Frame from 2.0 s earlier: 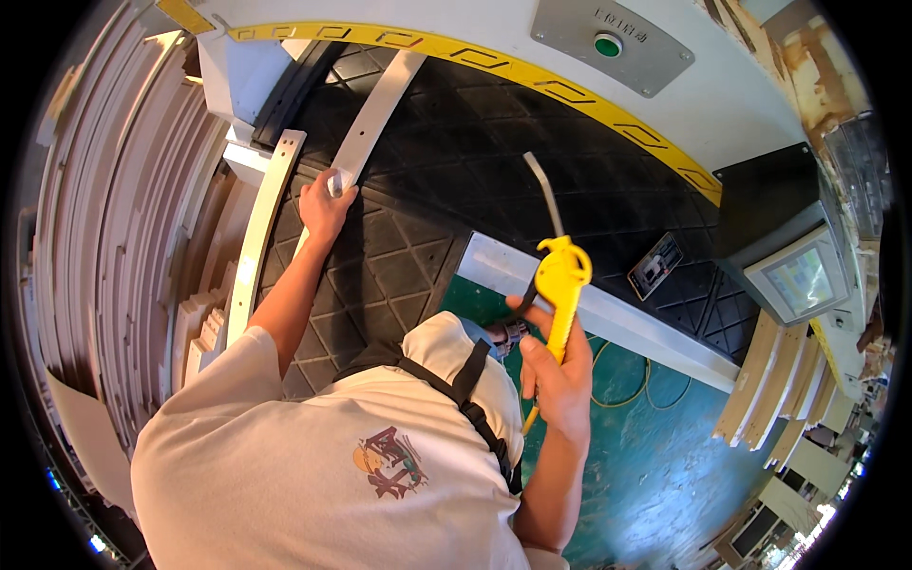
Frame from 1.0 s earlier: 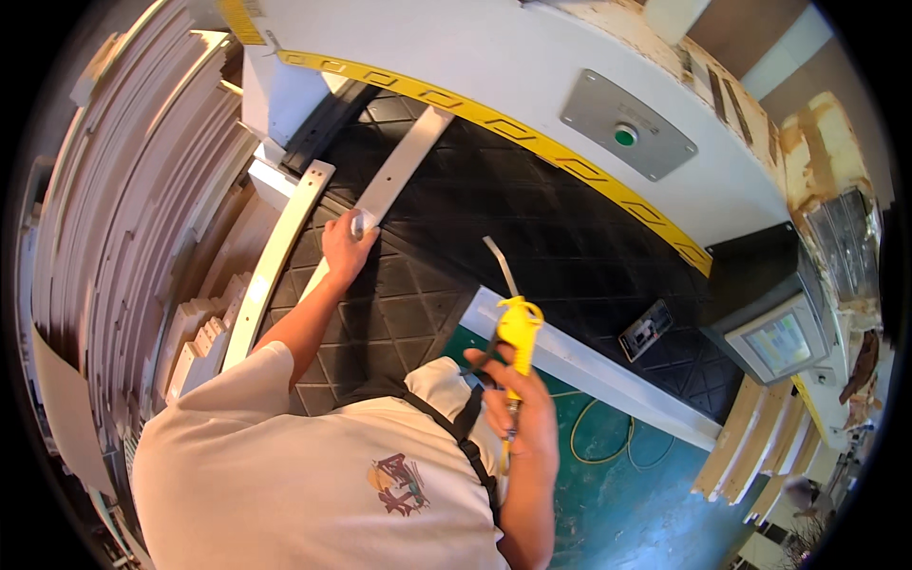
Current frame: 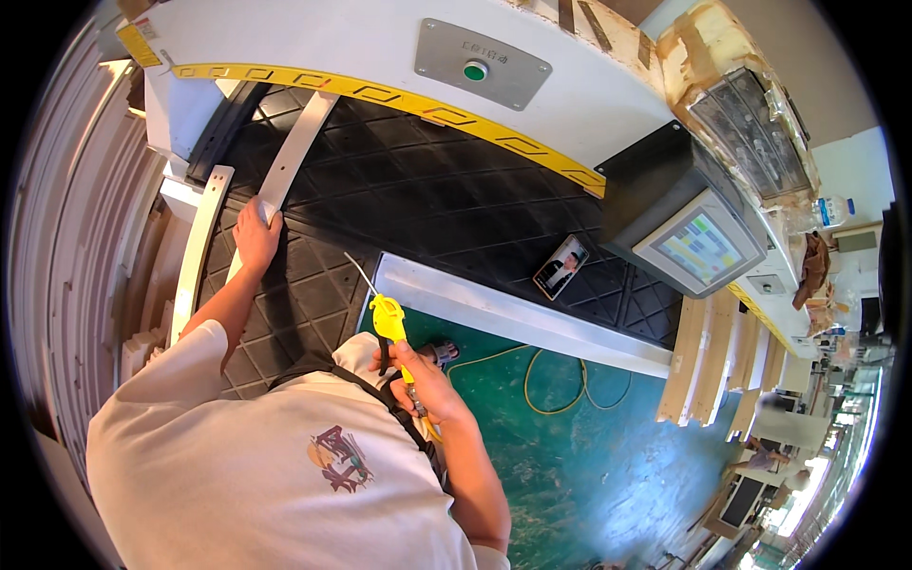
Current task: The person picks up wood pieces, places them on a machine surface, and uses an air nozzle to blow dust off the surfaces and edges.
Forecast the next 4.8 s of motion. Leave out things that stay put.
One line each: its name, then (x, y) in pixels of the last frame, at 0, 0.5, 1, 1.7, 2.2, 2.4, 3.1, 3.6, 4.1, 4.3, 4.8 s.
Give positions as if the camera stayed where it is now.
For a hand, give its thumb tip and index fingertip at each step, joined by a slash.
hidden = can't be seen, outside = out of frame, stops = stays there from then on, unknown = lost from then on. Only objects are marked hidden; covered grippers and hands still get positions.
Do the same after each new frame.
yellow air blow gun: (389, 321) (382, 325) (389, 331) (392, 332) (388, 333) (387, 333) (385, 333) (385, 334) (415, 344) (451, 428) (571, 462)

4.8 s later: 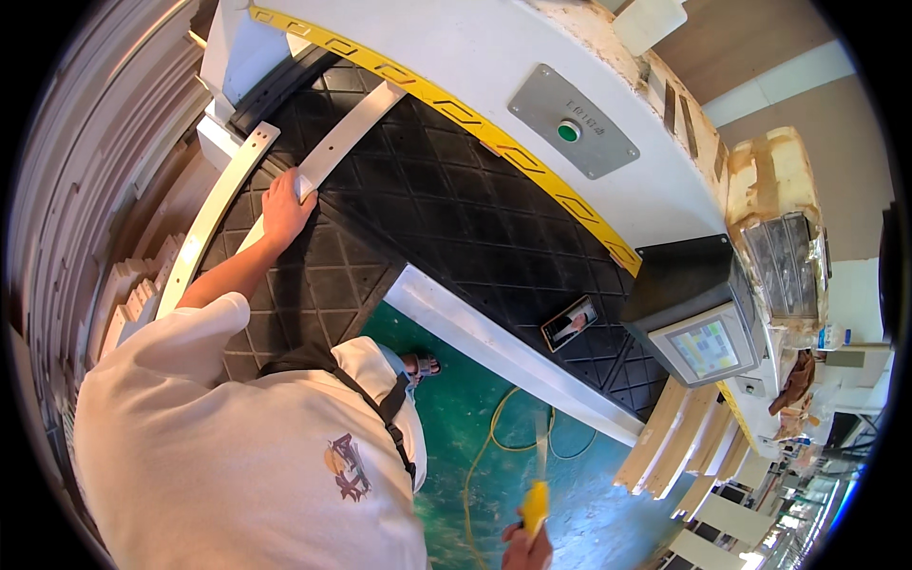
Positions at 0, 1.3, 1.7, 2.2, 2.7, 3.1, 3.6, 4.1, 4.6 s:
drilled wooden slat with label: (315, 167) (338, 174) (348, 265) (350, 265) (353, 262) (345, 257) (354, 258) (336, 264) (362, 292)
yellow air blow gun: (536, 507) (446, 346) (511, 280) (512, 255) (522, 261) (445, 383) (510, 361) (498, 330) (474, 407)
left hand: (312, 194)/(296, 168) (349, 198)/(331, 166) (345, 291)/(338, 250) (344, 293)/(338, 250) (343, 291)/(338, 248) (337, 243)/(354, 261) (340, 275)/(346, 258) (329, 294)/(336, 242) (332, 320)/(308, 285)
right hand: (517, 532)/(518, 525) (452, 363)/(436, 368) (507, 288)/(502, 316) (510, 261)/(503, 288) (518, 269)/(506, 294) (473, 394)/(461, 414) (501, 386)/(485, 394) (492, 347)/(483, 350) (466, 415)/(456, 411)

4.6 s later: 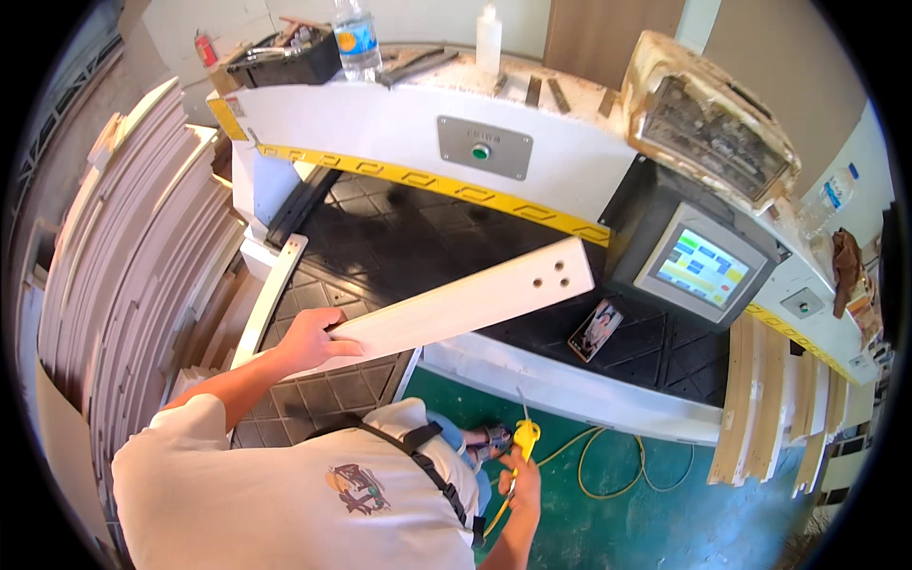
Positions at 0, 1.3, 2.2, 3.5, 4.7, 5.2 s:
drilled wooden slat with label: (382, 331) (431, 245) (454, 227) hidden hidden hidden
yellow air blow gun: (526, 437) (517, 460) (514, 462) (499, 467) (485, 486) (480, 522)
left hand: (360, 353)/(340, 333) (417, 236)/(419, 235) (461, 256)/(454, 229) (452, 202)/(448, 185) (448, 207)/(444, 194) (484, 187)/(476, 186)
right hand: (518, 446)/(510, 447) (502, 471)/(499, 468) (495, 479)/(497, 477) (479, 480)/(492, 479) (464, 493)/(474, 498) (475, 510)/(485, 507)

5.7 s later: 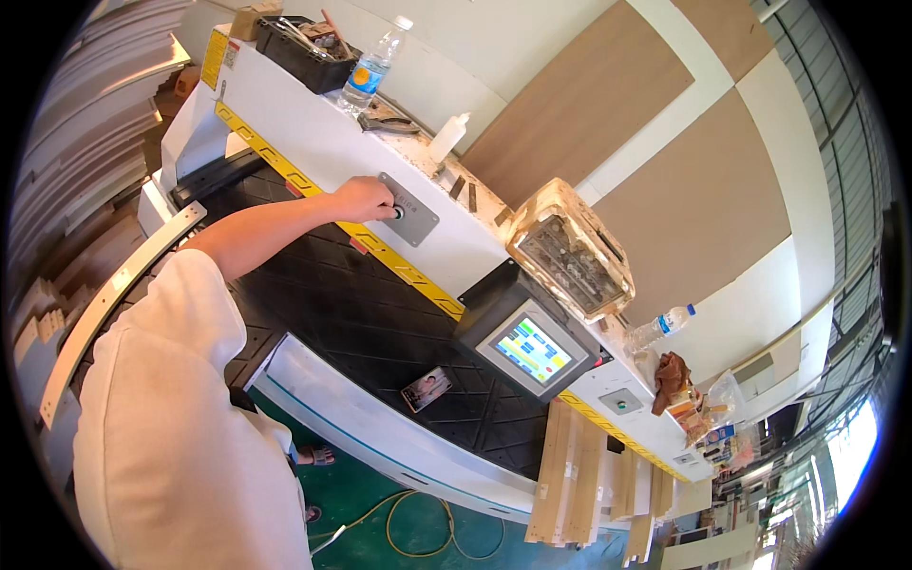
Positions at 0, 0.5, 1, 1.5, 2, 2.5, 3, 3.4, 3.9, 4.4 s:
yellow air blow gun: (313, 551) (318, 559) outside (315, 560) (340, 521) (371, 519) (350, 525) (338, 531) (335, 537) (320, 534)
left hand: (393, 216)/(381, 215) (357, 397)/(353, 397) (352, 467)/(351, 464) (393, 387)/(391, 391) (369, 350)/(367, 352) (408, 377)/(404, 374) (430, 385)/(418, 385) (426, 393)/(417, 390) (420, 400)/(415, 391) (421, 401)/(417, 390)
right hand: (316, 530)/(319, 527) (297, 546)/(298, 543) outside outside/(298, 552) (338, 533)/(323, 518) (359, 529)/(351, 511) (341, 535)/(323, 515) (353, 548)/(313, 523) (344, 553)/(305, 532) (328, 546)/(299, 538)

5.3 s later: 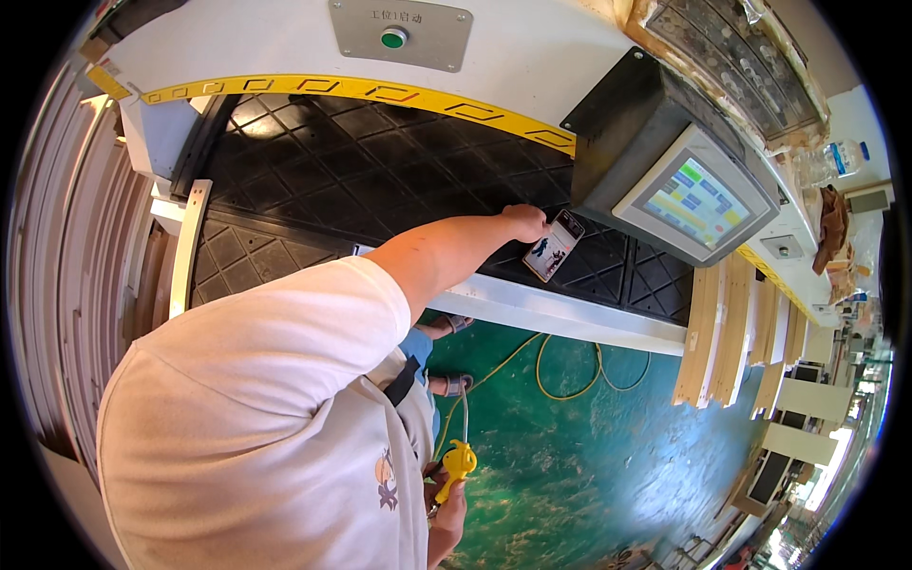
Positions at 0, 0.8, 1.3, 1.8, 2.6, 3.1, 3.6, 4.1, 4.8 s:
yellow air blow gun: (457, 463) (457, 462) (457, 462) (494, 482) (452, 485) (461, 488) (480, 488) (475, 481) (466, 480)
left hand: (550, 233)/(537, 229) (551, 235)/(537, 233) (546, 249)/(534, 238) (553, 229)/(537, 229) (542, 251)/(535, 235) (546, 253)/(540, 232) (531, 267)/(544, 227) (476, 198)/(475, 191) (480, 121)/(478, 98)
right hand: (464, 480)/(433, 465) (462, 480)/(432, 466) (463, 480)/(433, 465) (493, 498)/(462, 482) (459, 502)/(435, 493) (470, 505)/(445, 493) (480, 504)/(447, 489) (485, 498)/(452, 488) (473, 497)/(449, 480)

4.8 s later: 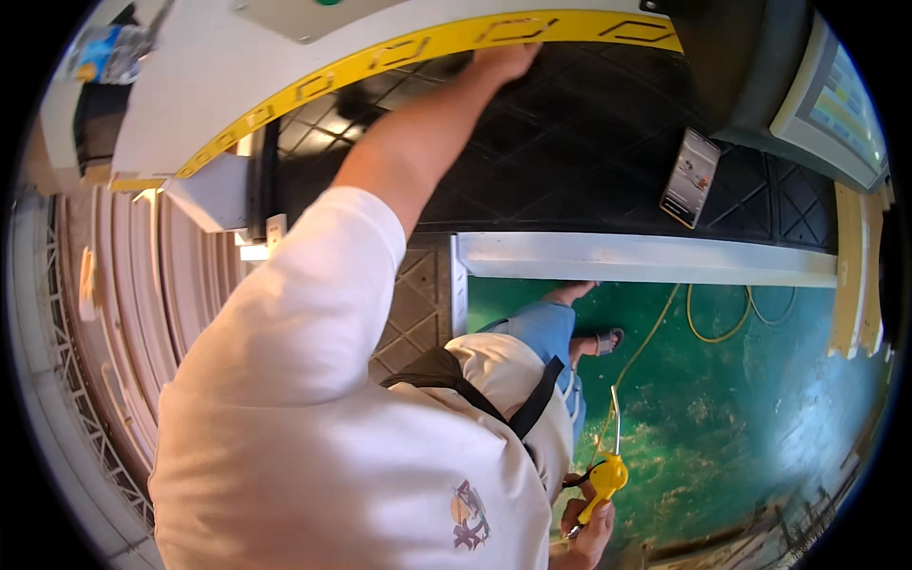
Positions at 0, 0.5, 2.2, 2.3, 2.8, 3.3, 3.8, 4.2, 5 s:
drilled wooden slat with label: hidden (457, 76) (448, 324) (448, 322) (445, 315) (450, 341) (591, 445) (732, 455) (811, 382)
yellow air blow gun: (607, 479) (623, 411) (429, 440) (433, 435) (497, 362) (508, 418) (704, 424) (793, 494) (735, 500)
left hand: (543, 45)/(528, 21) (573, 80)/(560, 50) (414, 415)/(379, 401) (413, 415)/(378, 401) (412, 413)/(378, 398) (416, 438)/(392, 416) (458, 499)/(440, 470) (556, 462)/(556, 431) (801, 451)/(802, 442)
right hand: (611, 501)/(590, 477) (638, 430)/(599, 408) (435, 455)/(464, 440) (442, 449)/(473, 434) (507, 390)/(542, 382) (508, 440)/(502, 429) (689, 419)/(642, 399) (779, 492)/(773, 472) (733, 491)/(733, 484)

